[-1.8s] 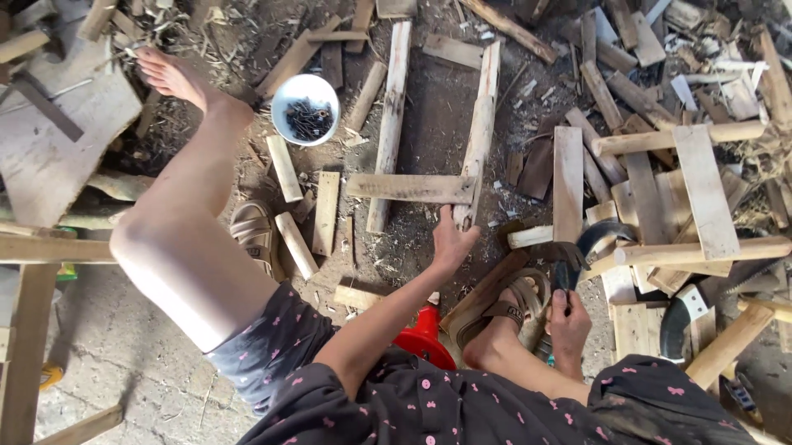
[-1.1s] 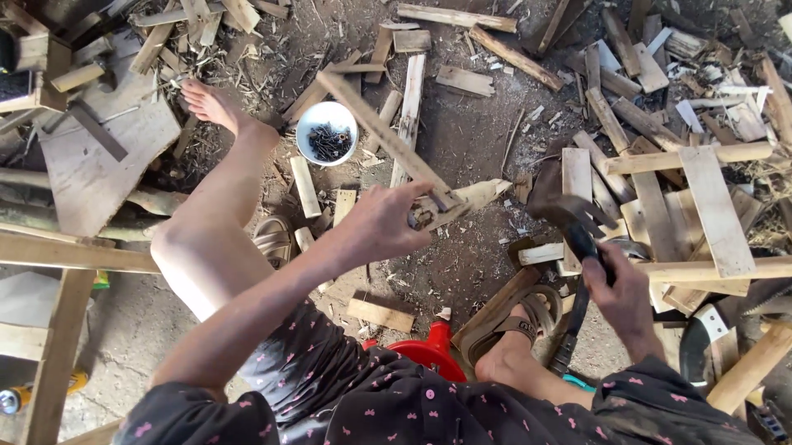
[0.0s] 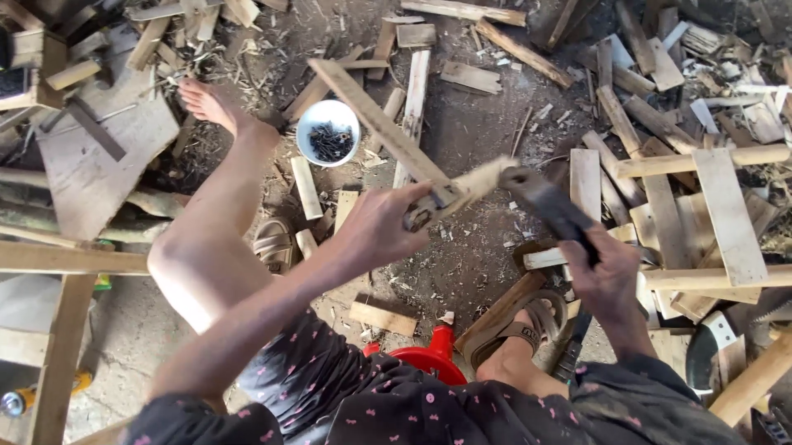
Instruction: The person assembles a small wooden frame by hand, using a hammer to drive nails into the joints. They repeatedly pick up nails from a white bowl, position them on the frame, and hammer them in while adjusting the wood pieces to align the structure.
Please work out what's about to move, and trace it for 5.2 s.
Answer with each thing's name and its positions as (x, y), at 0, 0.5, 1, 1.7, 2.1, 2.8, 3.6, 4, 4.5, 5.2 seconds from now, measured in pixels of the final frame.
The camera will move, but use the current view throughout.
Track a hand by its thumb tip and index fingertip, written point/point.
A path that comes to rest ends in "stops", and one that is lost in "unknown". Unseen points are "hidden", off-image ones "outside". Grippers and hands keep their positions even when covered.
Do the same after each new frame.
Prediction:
claw hammer: (554, 210) (583, 243) (537, 282) (543, 275) (538, 271) (546, 274) (531, 262) (537, 262) (568, 246) (505, 219)
wooden pole with one nailed crosspiece: (445, 192) (482, 189) (487, 191) (489, 187) (489, 185) (496, 186) (494, 186) (492, 184) (451, 183) (434, 189)
left hand: (422, 225)/(435, 182) (471, 263)/(458, 235) (460, 247)/(460, 221) (479, 248)/(479, 214) (478, 248)/(481, 213) (473, 245)/(484, 213) (486, 229)/(480, 210) (497, 266)/(474, 256) (434, 223)/(422, 205) (423, 205)/(408, 182)
right hand: (563, 240)/(562, 220) (581, 258)/(569, 260) (542, 277)/(527, 273) (555, 267)/(533, 263) (542, 261)/(522, 258) (553, 272)/(538, 268) (531, 273)/(530, 266) (538, 274)/(536, 269) (572, 264)/(571, 257) (522, 237)/(519, 201)

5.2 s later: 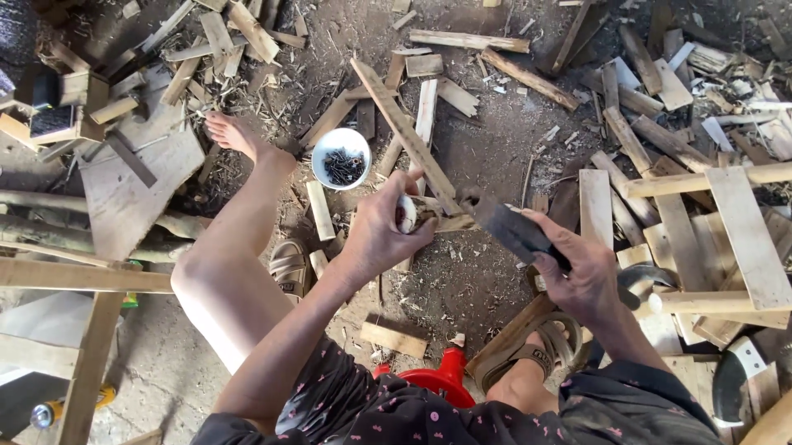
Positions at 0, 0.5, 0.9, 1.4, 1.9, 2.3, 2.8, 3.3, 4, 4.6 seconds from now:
claw hammer: (514, 231) (522, 219) (630, 231) (600, 268) (552, 288) (540, 279) (534, 277) (537, 276) (538, 277) (558, 291)
wooden pole with one nailed crosspiece: (443, 204) (449, 209) (480, 172) (501, 204) (508, 202) (513, 204) (509, 203) (508, 205) (511, 203) (513, 200)
left hand: (433, 220)/(418, 197) (437, 228)/(423, 201) (461, 227)/(447, 218) (503, 293)/(481, 279) (501, 285)/(485, 269) (462, 262)/(473, 224) (462, 262)/(470, 225) (466, 267)/(473, 226) (467, 265)/(472, 227) (515, 255)/(494, 241)
right hand: (530, 249)/(527, 214) (528, 240)/(530, 211) (623, 253)/(628, 223) (598, 281)/(593, 269) (552, 293)/(555, 283) (543, 288)/(544, 279) (533, 287)/(540, 277) (535, 284)/(540, 274) (532, 290)/(540, 277) (557, 294)/(561, 284)

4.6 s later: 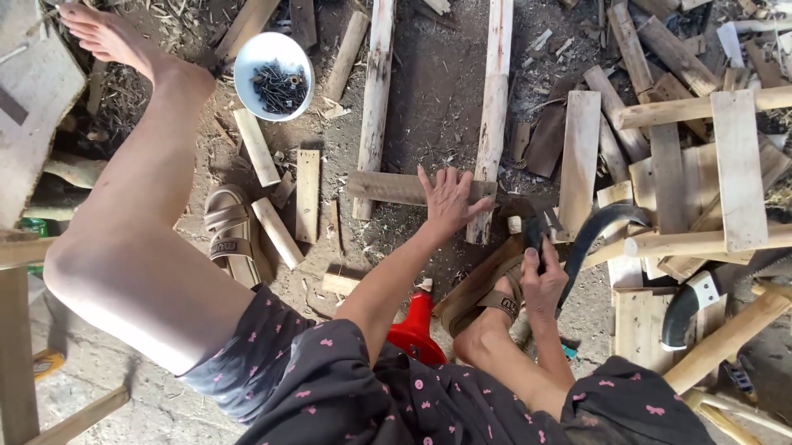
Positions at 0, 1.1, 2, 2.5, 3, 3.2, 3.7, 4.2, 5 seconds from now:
wooden pole with one nailed crosspiece: (489, 136) (486, 136) (487, 138) (495, 132) (471, 141) stops
pale wooden pole: (375, 99) (371, 106) (374, 107) (378, 92) (382, 102) (384, 108) (332, 126) stops
assembled wooden frame with two crosspieces: (721, 174) (721, 174) (721, 174) (721, 174) (730, 171) (745, 178) (688, 131) (452, 134) (441, 147)
left hand: (489, 202)/(466, 186) (374, 200)/(345, 181) (386, 212)/(365, 197) (381, 213)/(355, 180) (385, 211)/(360, 180) (389, 217)/(366, 188) (389, 157)/(418, 157) (394, 197)/(366, 155) (376, 179)/(373, 171)
right hand: (535, 248)/(538, 235) (538, 245)/(528, 245) (471, 236)/(494, 212) (482, 233)/(503, 209) (677, 236)/(665, 239) (700, 246)/(695, 239) (786, 234)/(765, 223) (502, 221)/(511, 206) (490, 210)/(509, 201)

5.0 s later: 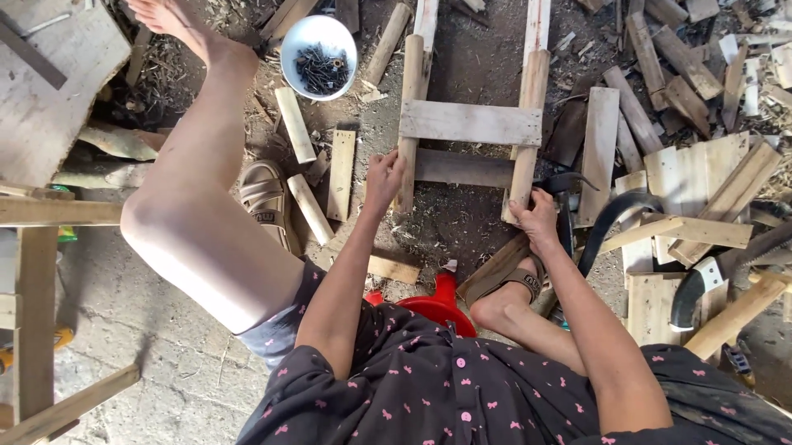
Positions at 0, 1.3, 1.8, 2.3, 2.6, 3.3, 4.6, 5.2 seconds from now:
wooden pole with one nailed crosspiece: (525, 99) (525, 99) (525, 99) (525, 99) (525, 99) (531, 89) (521, 87) (514, 82)
pale wooden pole: (422, 80) (415, 92) (425, 87) (421, 85) (419, 80) (422, 73) (425, 42) (425, 42)
assembled wooden frame with two crosspieces: (469, 132) (470, 133) (470, 133) (469, 132) (467, 131) (469, 130) (467, 122) (463, 116)
left hand: (406, 158)/(401, 152) (398, 141)/(404, 129) (404, 147)/(404, 129) (405, 146)/(403, 130) (425, 167)/(399, 130) (424, 161)/(401, 129) (506, 193)/(489, 178) (525, 194)/(508, 185)
right hand: (512, 197)/(528, 190) (511, 200)/(523, 196) (510, 200)/(524, 195) (510, 198)/(523, 193) (536, 201)/(541, 195) (500, 215)/(524, 214) (560, 99)/(565, 99) (522, 92)/(530, 86)

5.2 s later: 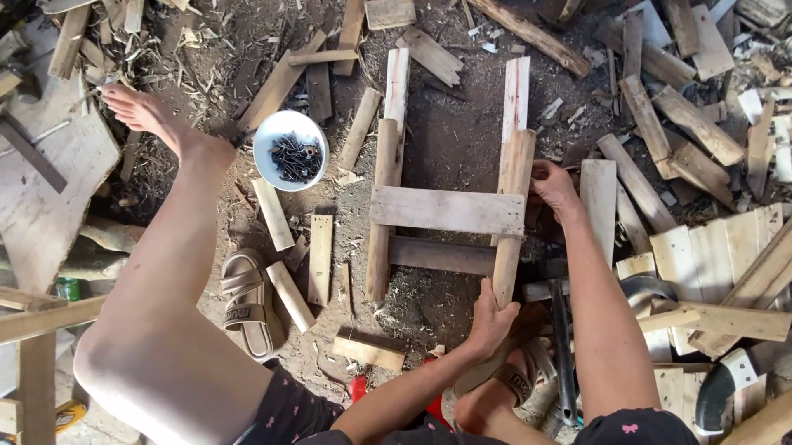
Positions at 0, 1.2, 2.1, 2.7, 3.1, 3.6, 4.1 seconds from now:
wooden pole with one nailed crosspiece: (507, 167) (503, 168) (501, 191) (506, 188) (501, 182) (501, 176) (490, 184)
assembled wooden frame with two crosspieces: (447, 220) (442, 223) (430, 225) (425, 225) (427, 230) (428, 227) (428, 223)
left hand: (519, 306)/(501, 291) (517, 311)/(502, 297) (498, 317)/(486, 301) (420, 261)/(426, 265) (411, 262)/(419, 273) (413, 260)/(421, 269) (414, 260)/(423, 267)
right hand: (518, 176)/(528, 165) (510, 186)/(516, 185) (503, 182)/(510, 185) (504, 182)/(512, 192) (493, 192)/(506, 197) (494, 191)/(505, 188) (523, 193)/(523, 193)

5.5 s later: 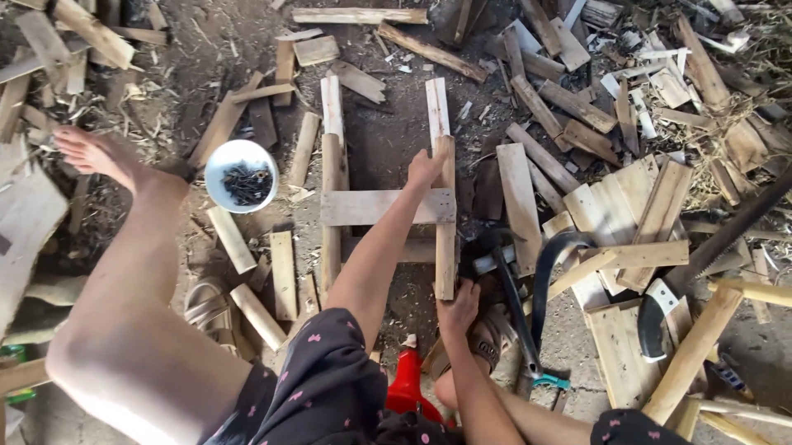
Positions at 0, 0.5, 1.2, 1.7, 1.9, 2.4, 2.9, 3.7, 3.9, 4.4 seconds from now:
pale wooden pole: (339, 167) (339, 167) (339, 167) (339, 167) (339, 167) (339, 167) (321, 187) (335, 181) stops
left hand: (447, 150)/(424, 152) (461, 161)/(439, 150) (451, 146)/(432, 141) (454, 164)/(442, 156) (455, 153)/(443, 135) (336, 263)/(327, 262) (359, 279)/(345, 282) (361, 288)/(343, 286) (360, 291)/(341, 287) (334, 271)/(335, 235)

